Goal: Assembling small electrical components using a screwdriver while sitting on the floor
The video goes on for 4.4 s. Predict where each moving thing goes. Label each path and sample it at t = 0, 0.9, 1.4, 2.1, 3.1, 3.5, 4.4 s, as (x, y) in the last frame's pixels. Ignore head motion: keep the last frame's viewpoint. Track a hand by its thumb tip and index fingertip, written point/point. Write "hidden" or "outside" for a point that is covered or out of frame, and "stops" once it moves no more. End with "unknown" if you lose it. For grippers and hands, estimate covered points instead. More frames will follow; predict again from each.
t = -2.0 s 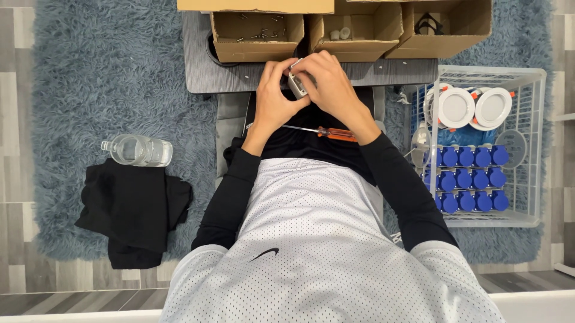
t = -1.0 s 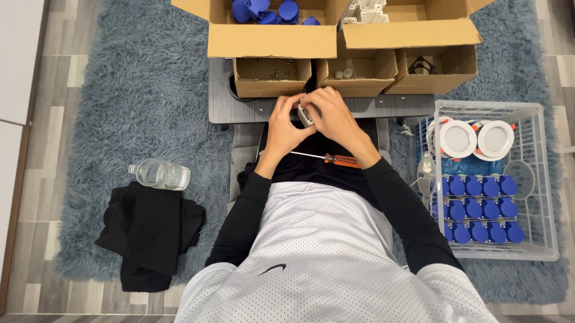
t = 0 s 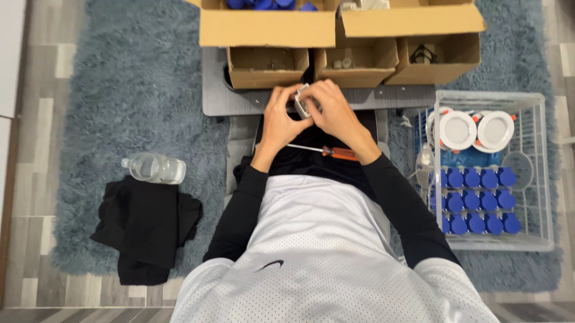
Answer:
left hand: (314, 118)/(302, 85) (323, 128)/(301, 95) (317, 118)/(308, 95) stops
right hand: (307, 102)/(302, 100) (318, 101)/(317, 95) (309, 101)/(308, 97) (309, 102)/(304, 102) stops

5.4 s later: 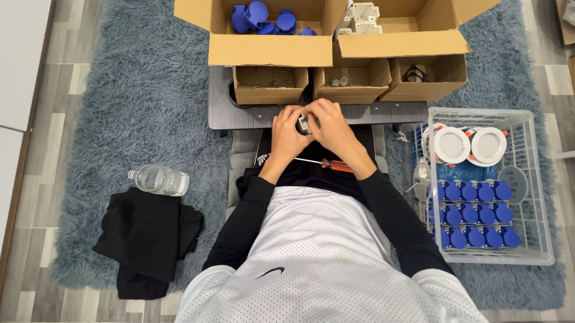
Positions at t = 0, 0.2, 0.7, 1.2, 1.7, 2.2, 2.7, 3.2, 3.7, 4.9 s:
white plastic socket housing: (304, 125) (304, 125) (304, 125) (305, 123) (308, 117) (305, 121) (304, 122) (304, 123) (305, 122) (311, 114)
right hand: (311, 116)/(305, 115) (310, 117)/(304, 115) (310, 118)/(303, 116) (309, 117)/(305, 115) (317, 113)/(316, 109) (309, 112)/(304, 110) (309, 113)/(303, 113) (308, 113)/(303, 113) (310, 113)/(305, 113) (335, 108)/(333, 104)

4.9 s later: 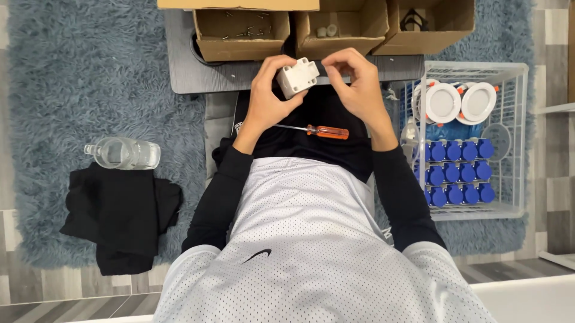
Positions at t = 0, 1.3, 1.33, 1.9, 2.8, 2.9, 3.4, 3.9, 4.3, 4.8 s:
right hand: (327, 71)/(324, 66) (297, 70)/(291, 69) stops

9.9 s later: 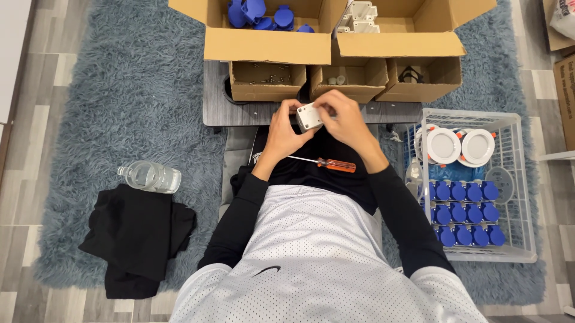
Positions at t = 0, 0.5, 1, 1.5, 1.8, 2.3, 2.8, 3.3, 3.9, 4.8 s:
white plastic socket housing: (309, 118) (299, 123) (309, 127) (316, 129) (317, 129) (317, 134) (318, 134) (317, 133) (319, 133) (393, 0)
left hand: (316, 132)/(300, 107) (288, 115)/(294, 105) (313, 144)/(305, 119) (311, 141)/(309, 110) (314, 147)/(315, 120) (313, 146)/(312, 115) (311, 145)/(311, 111) (314, 150)/(312, 113) (318, 151)/(317, 117) (309, 138)/(307, 115)
right hand: (320, 109)/(315, 107) (343, 116)/(337, 113) (338, 117)/(331, 111) (321, 147)/(325, 114) (323, 145)/(325, 109) (318, 158)/(326, 108) (317, 157)/(329, 104) (318, 158)/(325, 111) (322, 156)/(323, 117) outside

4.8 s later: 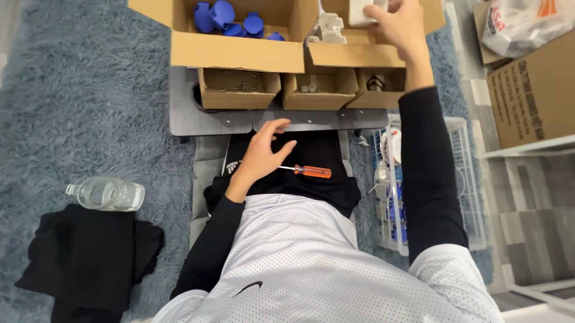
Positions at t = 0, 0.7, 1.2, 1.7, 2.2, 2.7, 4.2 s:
white plastic socket housing: (365, 12) (355, 25) stops
socket with blue cap: (510, 238) (510, 238) (510, 238) (510, 238) (443, 230) (431, 189) (288, 122)
left hand: (292, 145)/(289, 122) (289, 146)/(289, 129) (300, 158)/(300, 146) (301, 159)/(299, 149) (299, 161)/(298, 152) (284, 144)/(283, 133) (282, 121)/(289, 111)
right hand: (370, 9)/(379, 5) (376, 25)/(390, 1) (431, 214)/(454, 202) (435, 217)/(450, 217) (438, 222)/(460, 222) (429, 178)/(441, 176) (297, 123)/(294, 109)

